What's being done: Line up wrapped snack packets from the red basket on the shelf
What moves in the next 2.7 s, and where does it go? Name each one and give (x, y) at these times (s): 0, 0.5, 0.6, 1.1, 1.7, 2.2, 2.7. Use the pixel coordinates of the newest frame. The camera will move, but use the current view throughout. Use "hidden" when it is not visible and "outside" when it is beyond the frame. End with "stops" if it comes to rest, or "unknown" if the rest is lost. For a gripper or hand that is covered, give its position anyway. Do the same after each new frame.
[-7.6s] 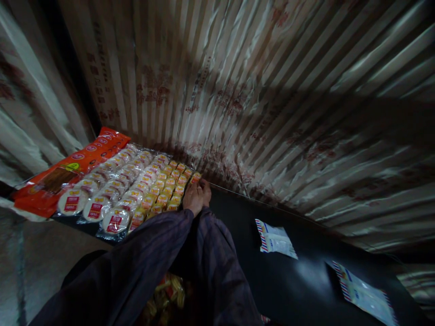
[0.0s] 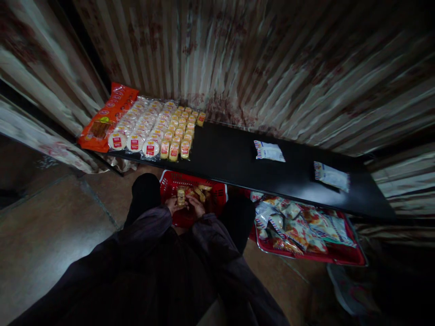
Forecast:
small yellow snack packet with red label: hidden (186, 195) (186, 196) (188, 194) (199, 174) (205, 155) (206, 149)

